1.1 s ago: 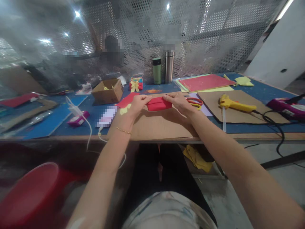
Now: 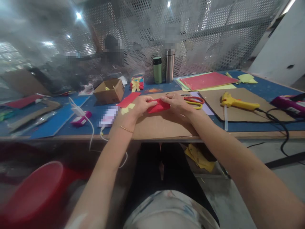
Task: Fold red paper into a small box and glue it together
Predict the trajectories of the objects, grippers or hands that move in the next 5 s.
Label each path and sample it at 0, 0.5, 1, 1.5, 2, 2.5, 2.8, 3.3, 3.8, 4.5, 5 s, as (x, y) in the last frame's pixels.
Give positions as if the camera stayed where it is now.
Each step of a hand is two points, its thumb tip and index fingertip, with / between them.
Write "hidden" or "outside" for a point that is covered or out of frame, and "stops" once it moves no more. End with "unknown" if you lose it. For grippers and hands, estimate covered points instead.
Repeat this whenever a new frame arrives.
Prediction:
left hand: (158, 103)/(153, 106) (155, 101)/(153, 105) (154, 98)/(148, 103) (158, 102)/(154, 107) (157, 103)/(152, 108) (158, 104)/(154, 108) (158, 106)/(153, 108) (156, 103)/(153, 107) (155, 99)/(152, 105) (159, 106)/(155, 109) (158, 108)/(152, 110)

